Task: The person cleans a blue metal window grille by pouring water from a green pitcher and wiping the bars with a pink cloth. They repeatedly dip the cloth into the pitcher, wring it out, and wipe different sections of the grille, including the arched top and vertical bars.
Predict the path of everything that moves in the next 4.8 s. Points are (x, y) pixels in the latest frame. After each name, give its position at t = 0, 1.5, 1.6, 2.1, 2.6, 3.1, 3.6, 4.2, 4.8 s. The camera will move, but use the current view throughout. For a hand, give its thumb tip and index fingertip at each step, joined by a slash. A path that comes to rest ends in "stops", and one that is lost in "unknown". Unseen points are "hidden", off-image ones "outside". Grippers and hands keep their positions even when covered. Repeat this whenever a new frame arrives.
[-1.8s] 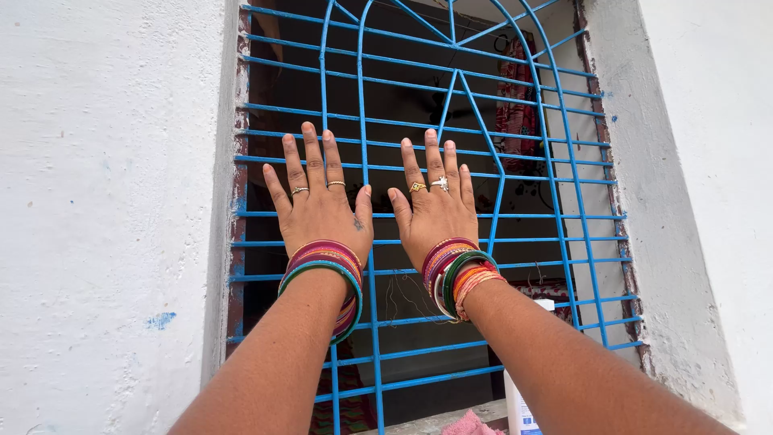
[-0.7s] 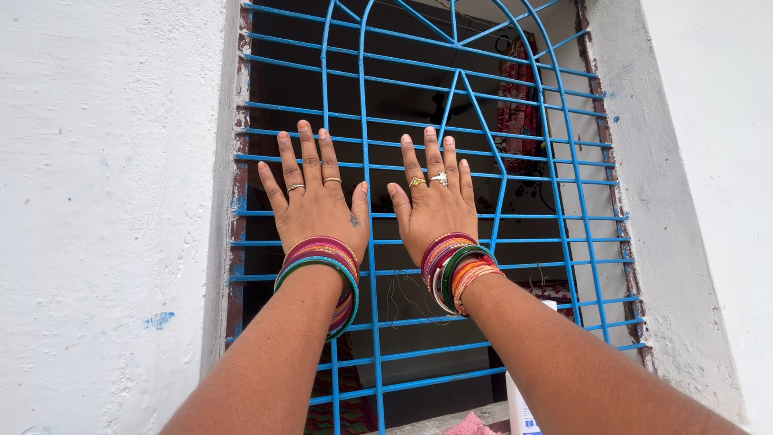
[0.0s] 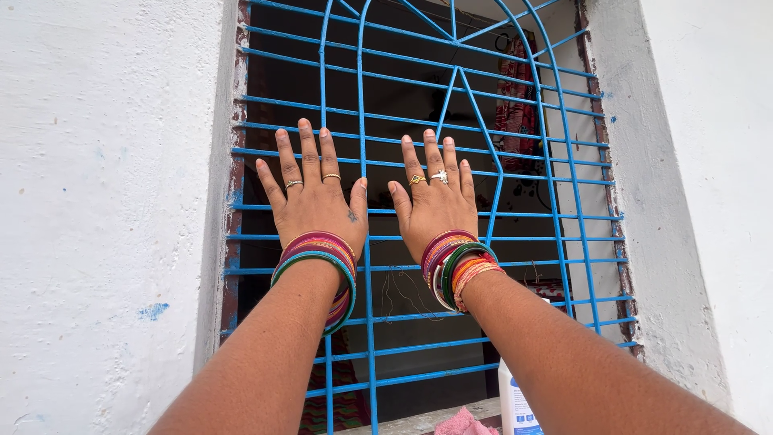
right hand: (392, 184)/(406, 140) (399, 192)/(412, 151) (401, 194)/(412, 152) (414, 204)/(426, 163) (444, 216)/(456, 174) (493, 241)/(504, 197) (591, 307)/(585, 260) outside/(695, 407) outside

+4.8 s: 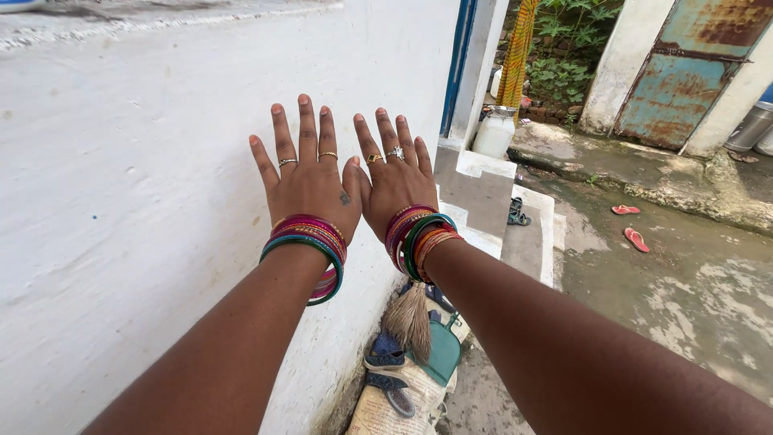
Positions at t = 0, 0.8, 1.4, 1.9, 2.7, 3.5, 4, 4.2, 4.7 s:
left hand: (351, 162)/(320, 110) (359, 292)/(331, 245) (362, 348)/(336, 299) (369, 387)/(344, 342) outside/(362, 408) outside outside outside outside
right hand: (353, 166)/(360, 120) (369, 273)/(378, 224) (368, 318)/(377, 273) (378, 361)/(387, 317) outside/(397, 405) outside outside outside outside

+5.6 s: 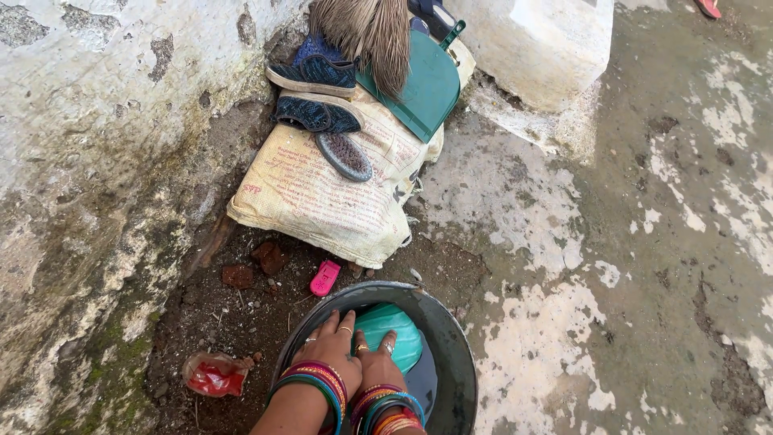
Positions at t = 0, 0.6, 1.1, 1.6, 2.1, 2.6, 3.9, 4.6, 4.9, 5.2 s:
green plastic pitcher: (386, 338) (351, 372) (273, 409) hidden hidden hidden hidden hidden hidden hidden
left hand: (349, 361)/(346, 312) (344, 347)/(341, 301) (277, 320)/(263, 261) outside unknown
right hand: (350, 380)/(358, 328) (374, 354)/(391, 309) (379, 275)/(392, 241) unknown

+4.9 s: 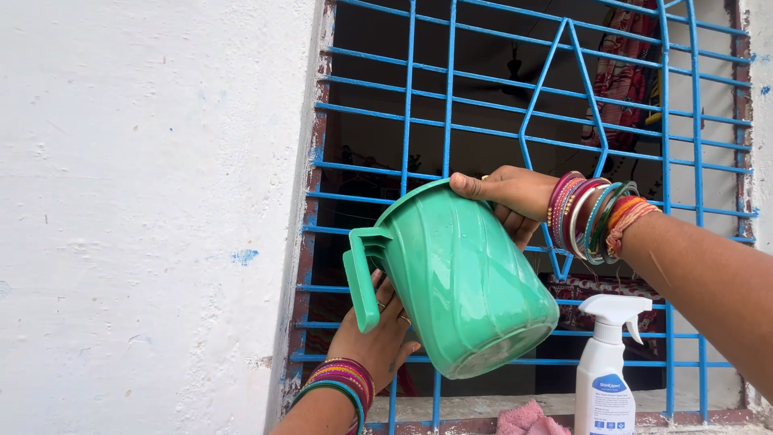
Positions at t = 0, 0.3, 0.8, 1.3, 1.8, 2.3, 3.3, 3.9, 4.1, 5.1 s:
green plastic pitcher: (464, 278) (462, 285) (490, 299) (529, 296) (544, 282) (591, 284) outside outside outside outside
left hand: (420, 345)/(412, 293) (408, 341)/(410, 293) (414, 388)/(433, 314) (448, 377)/(461, 317) (441, 347)/(462, 299) (465, 312)/(482, 296) (681, 296)/(672, 286) (724, 400)/(712, 336) (708, 367)/(698, 307) (657, 371)/(663, 316)
right hand: (449, 178)/(473, 223) (445, 189)/(469, 218) (458, 213)/(503, 231) (477, 219)/(529, 223) (503, 205)/(558, 217) (534, 222)/(596, 221) (738, 247)/outside (757, 294)/outside (749, 290)/outside (732, 316)/outside

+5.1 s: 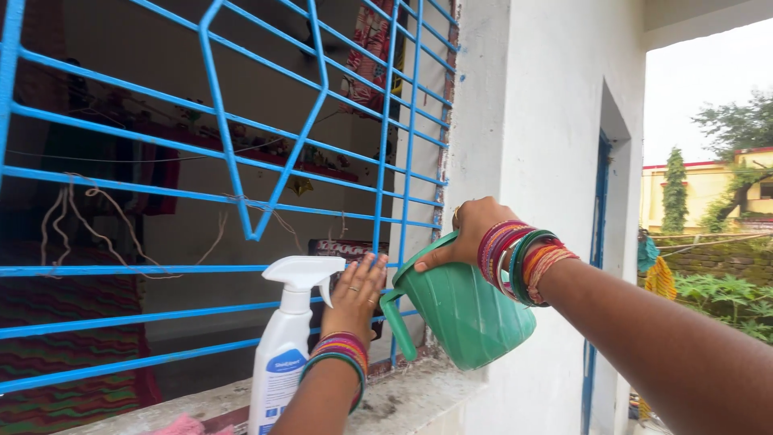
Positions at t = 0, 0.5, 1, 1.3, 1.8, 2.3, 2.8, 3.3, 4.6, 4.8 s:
green plastic pitcher: (463, 304) (469, 325) (475, 358) (463, 375) (443, 398) (453, 422) (471, 417) (430, 387) (171, 365) (108, 384)
left hand: (372, 326)/(382, 273) (373, 312)/(379, 306) (419, 275)/(436, 278) (471, 320)/(480, 340) (452, 292)/(457, 311) (446, 283)/(444, 304) (474, 364)/(463, 380) (427, 129)/(425, 147) (63, 267)/(108, 184) (19, 194)/(62, 201)
right hand: (421, 271)/(471, 239) (436, 277)/(487, 252) (443, 357)/(475, 303) (454, 424)/(474, 370) (432, 411)/(462, 368) (444, 413)/(470, 365) (454, 414)/(482, 356) (445, 408)/(466, 352) (191, 306)/(247, 280) (155, 381)/(215, 324)

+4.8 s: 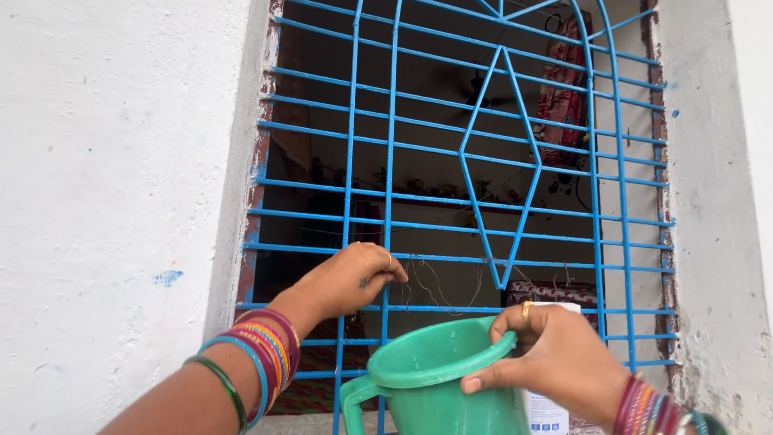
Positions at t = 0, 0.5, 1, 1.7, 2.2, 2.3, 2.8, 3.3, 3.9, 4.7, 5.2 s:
green plastic pitcher: (449, 384) (389, 410) (389, 414) (393, 433) (378, 414) (396, 403) (382, 219) (495, 340) (461, 362) outside outside
left hand: (389, 278)/(402, 280) (375, 361)/(369, 354) (380, 391)/(377, 394) (377, 362)/(380, 358) (350, 304)/(360, 243) (354, 304)/(356, 241) (352, 273)/(352, 220) (381, 350)/(382, 275) (388, 337)/(417, 291) (359, 421)/(380, 398) (391, 366)/(403, 305)
right hand: (475, 386)/(496, 357) (424, 412)/(427, 382) (410, 360)/(399, 364) (383, 400)/(398, 407) (409, 432)/(398, 412) (417, 404)/(400, 393) (406, 169)/(389, 161) (521, 303)/(498, 292) (476, 305)/(461, 296) (453, 385)/(432, 374) outside/(493, 430)

